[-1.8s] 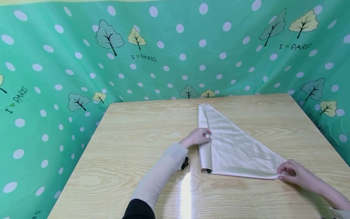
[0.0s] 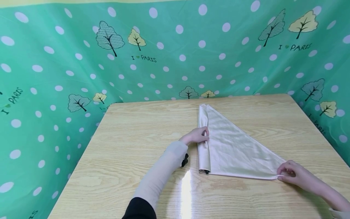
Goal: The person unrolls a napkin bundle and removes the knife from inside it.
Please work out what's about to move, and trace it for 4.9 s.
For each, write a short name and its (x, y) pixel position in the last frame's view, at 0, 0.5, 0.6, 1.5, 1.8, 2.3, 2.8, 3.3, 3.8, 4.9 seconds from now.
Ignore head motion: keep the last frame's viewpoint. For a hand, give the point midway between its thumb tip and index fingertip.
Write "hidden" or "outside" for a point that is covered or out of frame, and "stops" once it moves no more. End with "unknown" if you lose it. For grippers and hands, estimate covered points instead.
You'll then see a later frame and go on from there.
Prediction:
left hand: (207, 138) (205, 137) (205, 137) (196, 134) (193, 134) (189, 133) (188, 135) (187, 136) (189, 135) (196, 148)

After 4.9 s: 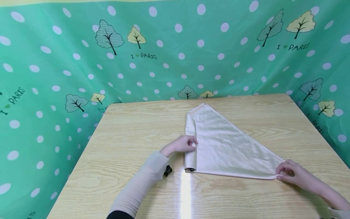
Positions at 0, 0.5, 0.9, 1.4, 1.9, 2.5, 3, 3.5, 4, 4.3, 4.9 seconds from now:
left hand: (195, 148) (196, 150) (194, 150) (192, 149) (190, 149) (183, 148) (177, 147) (176, 146) (174, 144) (176, 143) (182, 147)

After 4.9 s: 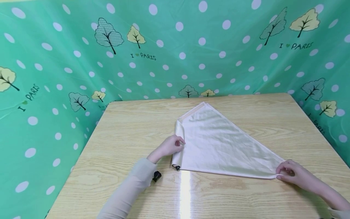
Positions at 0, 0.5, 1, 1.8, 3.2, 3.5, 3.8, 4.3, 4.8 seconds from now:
left hand: (182, 147) (183, 149) (183, 150) (181, 149) (167, 145) (165, 144) (164, 144) stops

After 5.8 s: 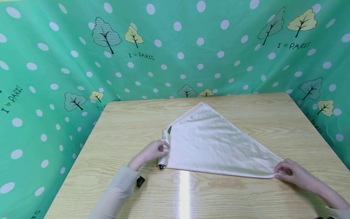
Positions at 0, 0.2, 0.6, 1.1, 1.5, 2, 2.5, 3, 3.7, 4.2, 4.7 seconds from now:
knife with black handle: (169, 131) (169, 131) (169, 131) (169, 132) (169, 132) (169, 132) (165, 134) (161, 135) stops
left hand: (167, 152) (167, 152) (167, 155) (167, 155) (166, 155) (163, 153) (157, 151) (154, 151) (152, 152) (153, 148) (157, 152)

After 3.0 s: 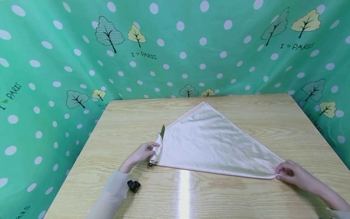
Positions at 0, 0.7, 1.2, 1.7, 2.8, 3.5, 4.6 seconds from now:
knife with black handle: (162, 134) (161, 135) (162, 135) (161, 135) (160, 136) (159, 138) (152, 140)
left hand: (155, 150) (153, 151) (154, 147) (159, 151) (158, 156) (153, 154) (144, 152)

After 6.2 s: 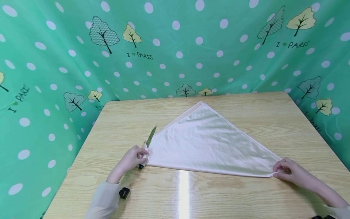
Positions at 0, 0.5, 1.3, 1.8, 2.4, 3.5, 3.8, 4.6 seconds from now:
knife with black handle: (149, 141) (149, 141) (148, 142) (144, 144) (141, 144) stops
left hand: (145, 158) (146, 160) (141, 156) (133, 152) (129, 153) (131, 155) (133, 159) (136, 161)

